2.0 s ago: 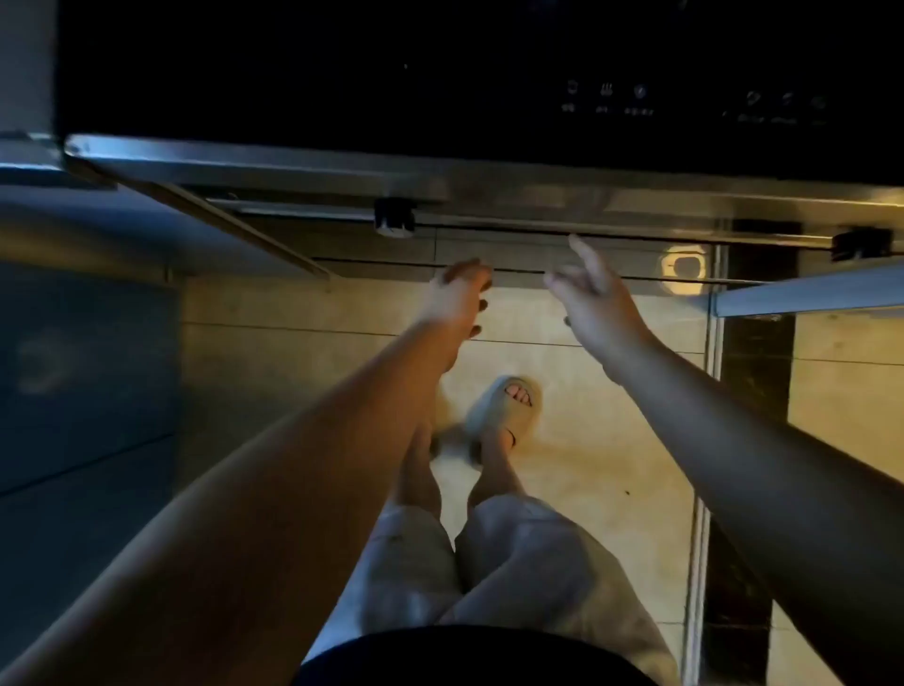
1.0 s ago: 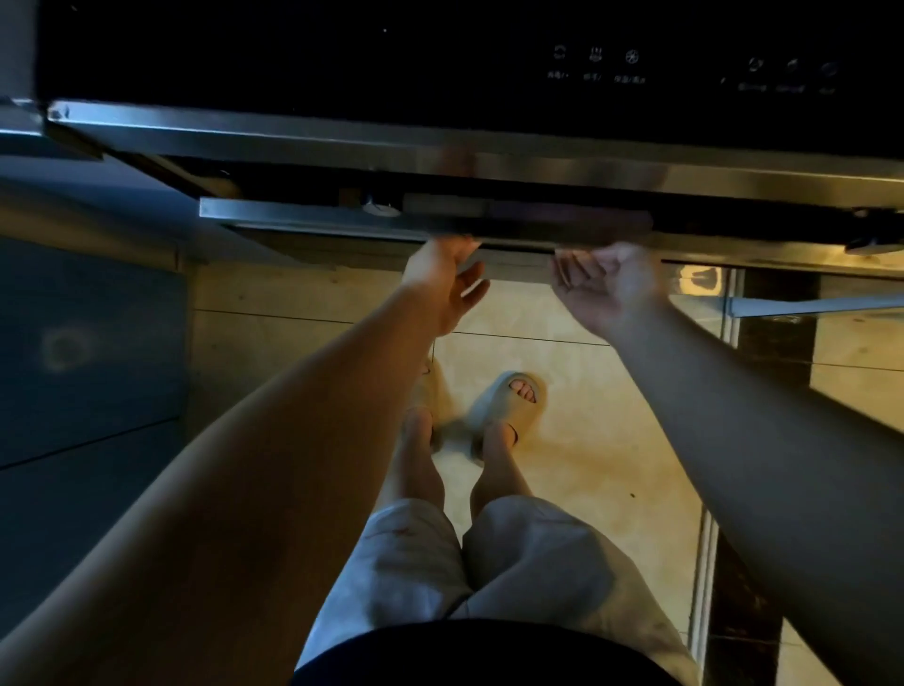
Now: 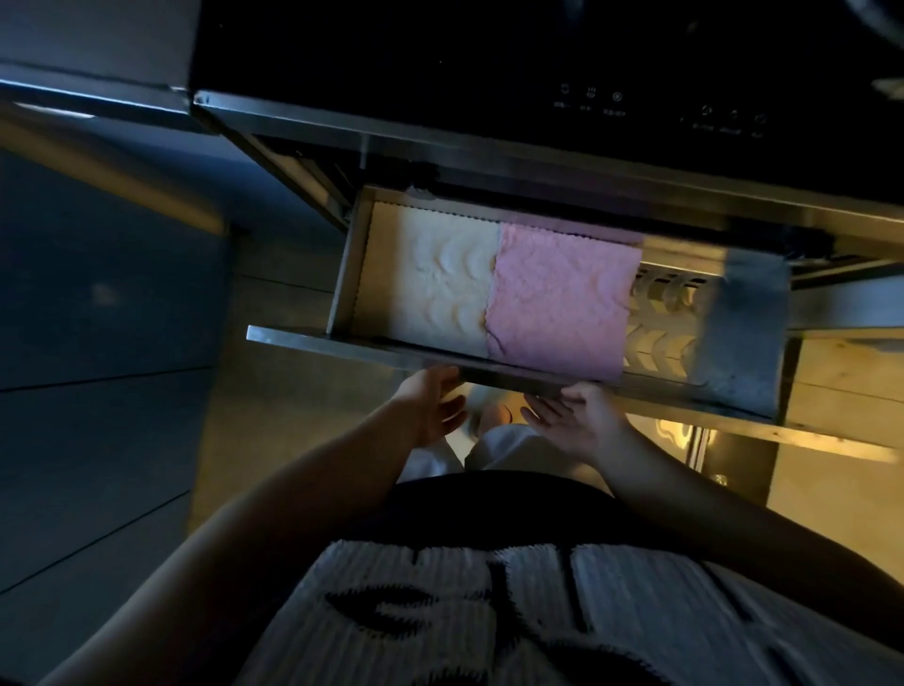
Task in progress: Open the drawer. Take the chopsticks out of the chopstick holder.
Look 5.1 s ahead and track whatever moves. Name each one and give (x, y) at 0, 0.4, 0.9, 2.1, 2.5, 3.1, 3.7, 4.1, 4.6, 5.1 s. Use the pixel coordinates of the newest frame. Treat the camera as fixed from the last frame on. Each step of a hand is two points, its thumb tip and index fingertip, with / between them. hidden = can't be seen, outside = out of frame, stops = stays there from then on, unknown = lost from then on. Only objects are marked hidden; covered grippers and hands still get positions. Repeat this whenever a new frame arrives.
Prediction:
steel drawer lined with cloths: (565, 306) (545, 301) stops
left hand: (457, 374)/(458, 381) (439, 408)/(446, 418) (227, 415)/(207, 384) outside outside outside outside outside outside outside
right hand: (556, 397)/(543, 386) (525, 369)/(511, 379) (269, 422)/(248, 359) outside outside outside outside outside outside outside

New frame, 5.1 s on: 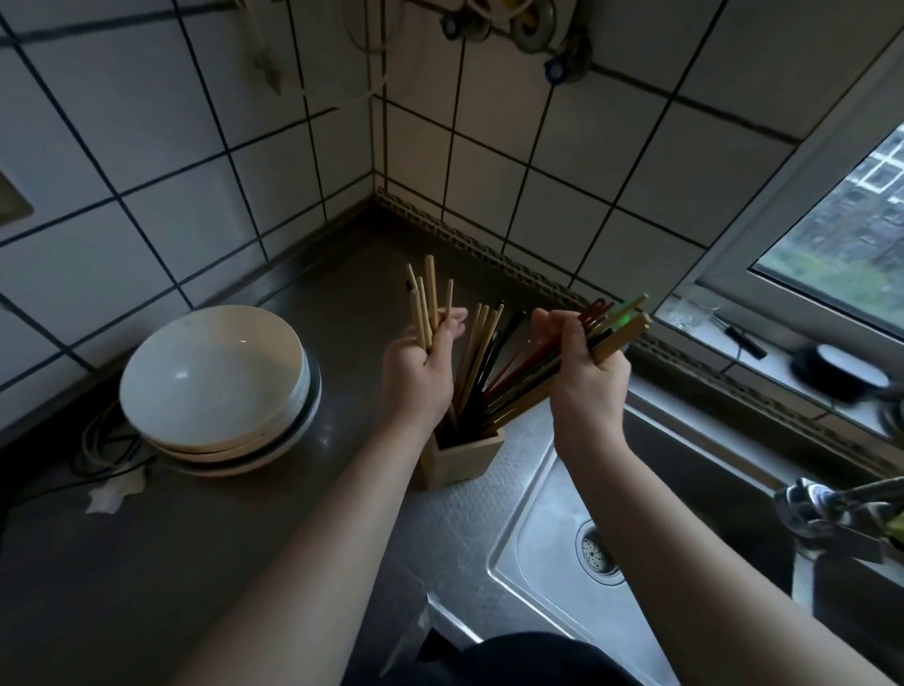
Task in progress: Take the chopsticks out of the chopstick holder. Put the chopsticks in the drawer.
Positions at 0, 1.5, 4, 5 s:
bunch of wooden chopsticks: (434, 337) hidden outside hidden
bunch of mixed-color chopsticks: (565, 365) hidden outside hidden

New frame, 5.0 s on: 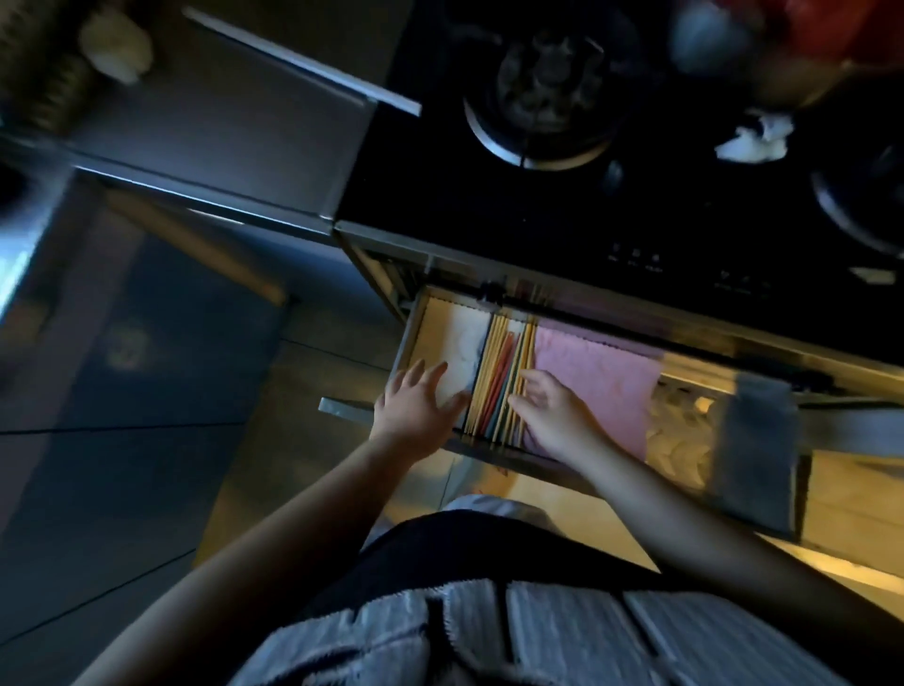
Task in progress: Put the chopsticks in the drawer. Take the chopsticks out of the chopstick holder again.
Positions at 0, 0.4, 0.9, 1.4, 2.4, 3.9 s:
left hand: (466, 385)/(441, 355) (316, 443)/(285, 387) outside outside outside outside
right hand: (507, 392)/(517, 370) (359, 451)/(350, 372) outside outside outside outside

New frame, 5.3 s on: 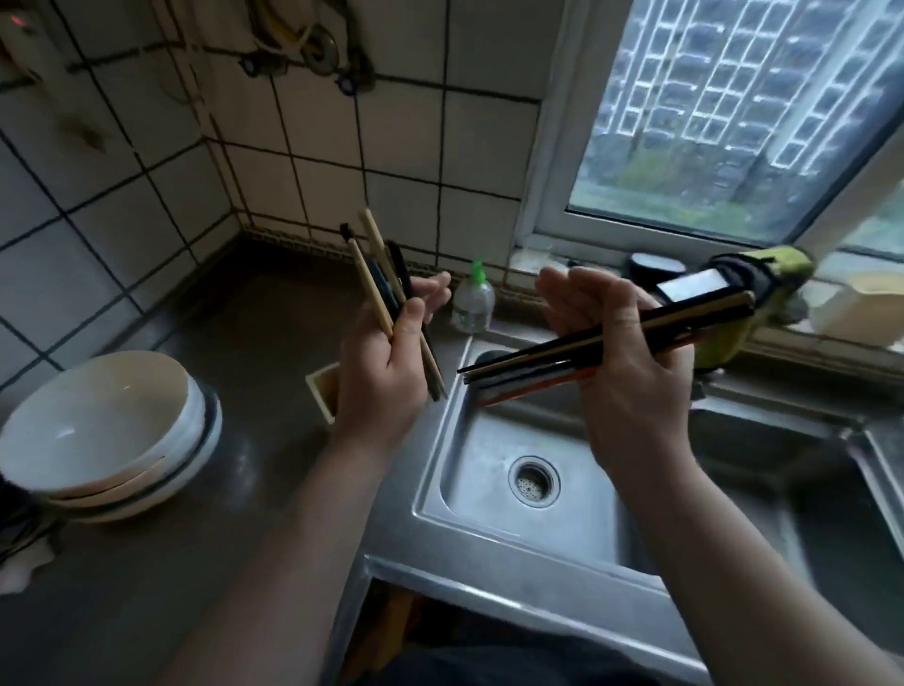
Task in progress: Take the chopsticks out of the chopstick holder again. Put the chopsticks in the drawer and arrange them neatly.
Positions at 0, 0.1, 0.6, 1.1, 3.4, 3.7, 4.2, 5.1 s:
bunch of mostly wooden chopsticks: (395, 304) (468, 341) outside hidden outside outside outside outside
bunch of mostly dark chopsticks: (607, 347) (717, 419) hidden hidden outside outside outside outside
left hand: (415, 303)/(436, 291) (491, 346)/(516, 333) outside unknown
right hand: (613, 281)/(569, 277) (720, 347)/(668, 338) outside unknown

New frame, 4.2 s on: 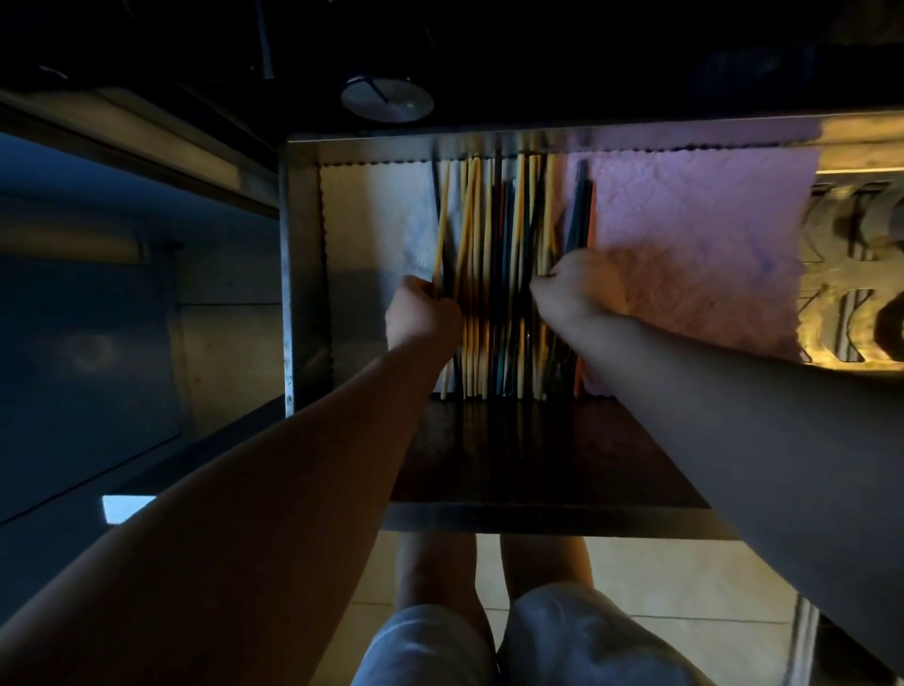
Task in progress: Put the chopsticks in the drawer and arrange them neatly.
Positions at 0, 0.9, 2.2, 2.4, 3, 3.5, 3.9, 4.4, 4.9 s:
bunch of mostly wooden chopsticks: (445, 276) (454, 275) (437, 285) (441, 279) (441, 283) (450, 284) (442, 288) (511, 283) (533, 278)
bunch of pale bamboo chopsticks: (545, 262) (545, 266) (512, 261) (528, 260) (580, 264) (556, 267) (533, 275) (630, 277) (633, 286)
left hand: (437, 302)/(439, 291) (462, 289)/(465, 300) (469, 297)/(464, 302) (479, 288)/(462, 295) (473, 283)/(463, 301) (476, 278)/(471, 288) (467, 281)/(467, 301) (533, 283)/(541, 288) (553, 290)/(538, 297)
right hand: (533, 274)/(549, 277) (537, 278)/(532, 290) (498, 261)/(513, 265) (521, 251)/(527, 266) (557, 245)/(543, 289) (531, 277)/(536, 276) (517, 285)/(530, 286) (589, 258)/(605, 292) (595, 271)/(600, 296)

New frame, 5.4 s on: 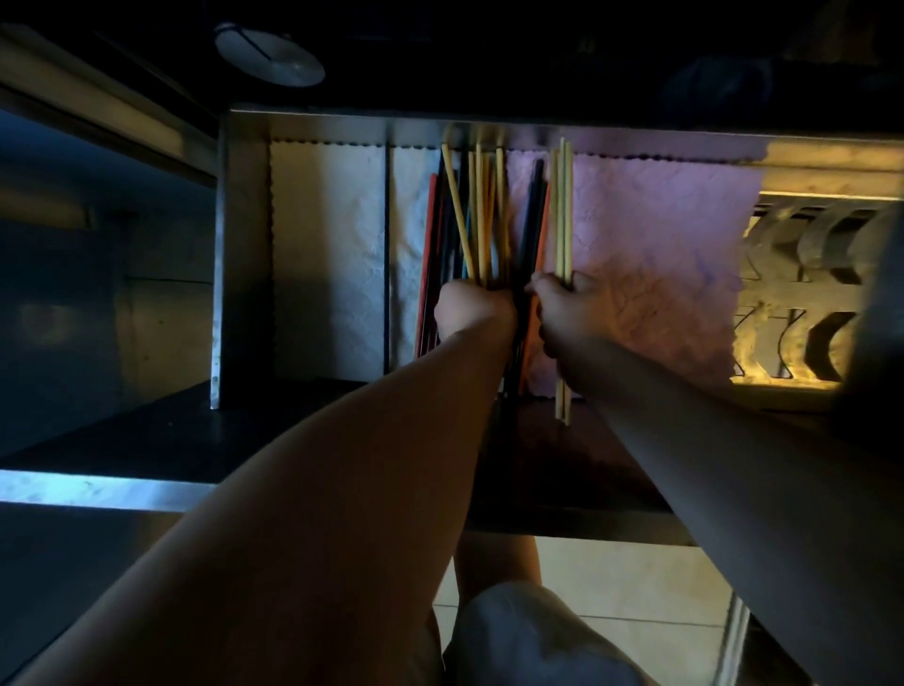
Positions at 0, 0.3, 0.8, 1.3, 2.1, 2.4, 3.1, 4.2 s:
bunch of mostly wooden chopsticks: (482, 276) (459, 271) (370, 268) (382, 267) (315, 278) (290, 262) (293, 263) (279, 251)
bunch of pale bamboo chopsticks: (564, 280) (547, 275) (516, 259) (559, 247) (418, 294) (369, 272) (376, 263) (332, 254)
left hand: (509, 288)/(492, 298) (473, 284)/(466, 290) (392, 281)/(377, 283) (408, 287)/(407, 281) (341, 283)/(344, 293) (315, 277)/(314, 278) (299, 310)/(299, 289) (328, 352)/(311, 261)
right hand: (534, 273)/(531, 290) (512, 269)/(519, 284) (493, 275)/(508, 278) (534, 226)/(519, 276) (389, 267)/(375, 307) (338, 254)/(329, 281) (343, 251)/(357, 258) (349, 281)/(356, 259)

